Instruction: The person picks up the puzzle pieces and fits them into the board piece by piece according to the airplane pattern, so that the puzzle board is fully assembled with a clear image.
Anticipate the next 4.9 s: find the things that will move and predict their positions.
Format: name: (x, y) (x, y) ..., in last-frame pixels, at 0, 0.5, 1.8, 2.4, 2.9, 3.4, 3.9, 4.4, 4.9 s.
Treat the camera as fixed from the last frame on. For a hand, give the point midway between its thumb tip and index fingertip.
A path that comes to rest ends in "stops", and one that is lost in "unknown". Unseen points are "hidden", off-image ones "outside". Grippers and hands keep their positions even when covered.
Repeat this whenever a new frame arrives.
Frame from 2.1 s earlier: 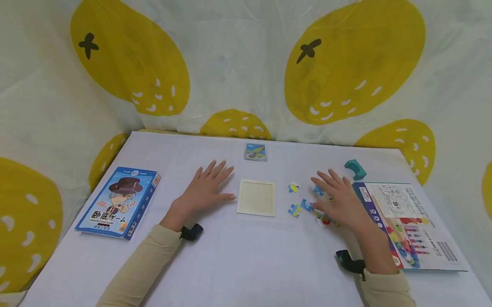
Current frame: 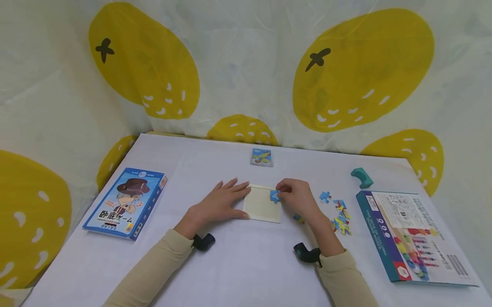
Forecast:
blue corner puzzle piece: (274, 196) (259, 196) (256, 193) stops
blue edge puzzle piece: (325, 196) (325, 196) (325, 196) (325, 196) (325, 196) (325, 198) (325, 201) (313, 197) (288, 193)
right hand: (283, 193) (267, 191) (268, 191) (301, 190) (324, 191) (329, 198) (328, 200) (321, 196) (296, 192)

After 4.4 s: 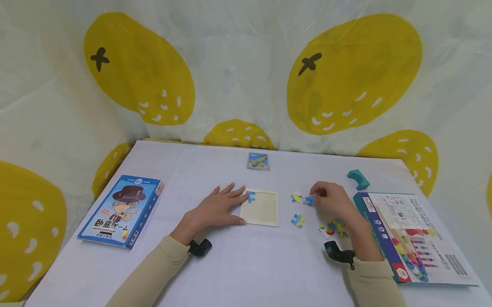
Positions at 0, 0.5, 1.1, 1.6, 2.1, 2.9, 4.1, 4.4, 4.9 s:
blue edge puzzle piece: (310, 200) (284, 196) (257, 197) (257, 198) (258, 197) stops
right hand: (318, 198) (293, 195) (267, 194) (267, 196) (267, 197) (301, 195) (338, 207) stops

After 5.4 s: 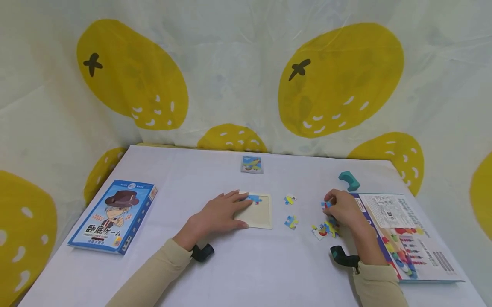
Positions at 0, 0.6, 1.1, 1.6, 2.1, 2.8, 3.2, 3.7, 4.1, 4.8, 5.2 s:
blue puzzle piece with red and yellow: (326, 206) (320, 202) (289, 198) (269, 197) (263, 200) stops
right hand: (330, 207) (324, 201) (294, 196) (274, 196) (268, 198) (269, 199) (269, 200) (270, 200) (273, 198) (290, 206) (298, 215)

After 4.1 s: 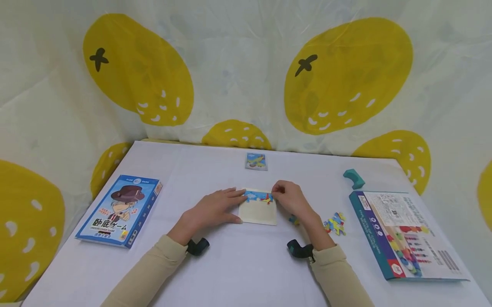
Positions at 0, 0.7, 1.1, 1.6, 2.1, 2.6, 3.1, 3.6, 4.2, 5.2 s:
blue puzzle piece with yellow stripe: (294, 220) (294, 220) (294, 220) (296, 218) (295, 219) (294, 216) (292, 214) (283, 211) (256, 206) (248, 204)
right hand: (277, 195) (295, 203) (303, 212) (303, 219) (301, 219) (303, 214) (302, 212) (291, 208) (265, 207) (259, 206)

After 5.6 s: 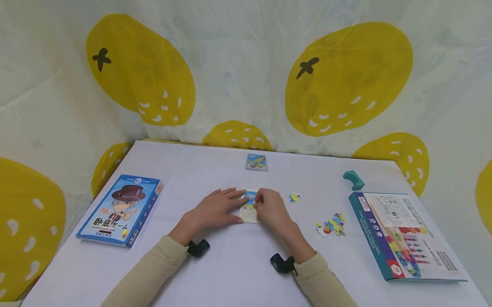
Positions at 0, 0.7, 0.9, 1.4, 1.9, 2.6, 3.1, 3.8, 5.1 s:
white puzzle piece with red patch: (324, 229) (324, 229) (324, 229) (324, 229) (324, 229) (322, 225) (317, 215) stops
right hand: (260, 205) (271, 201) (279, 200) (305, 199) (322, 215) (321, 229) (321, 214) (335, 205) (336, 217)

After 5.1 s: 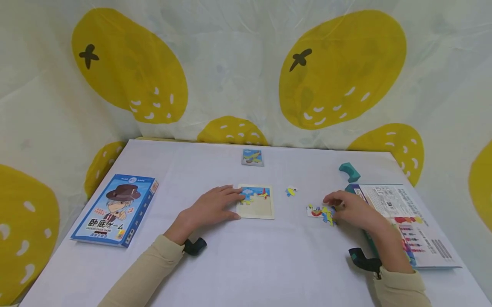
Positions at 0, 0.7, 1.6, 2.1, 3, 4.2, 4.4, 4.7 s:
yellow and blue puzzle piece: (327, 215) (321, 209) (263, 200) (256, 202) stops
right hand: (332, 210) (327, 209) (270, 198) (261, 198) (263, 198) (307, 195) (322, 196) (334, 206)

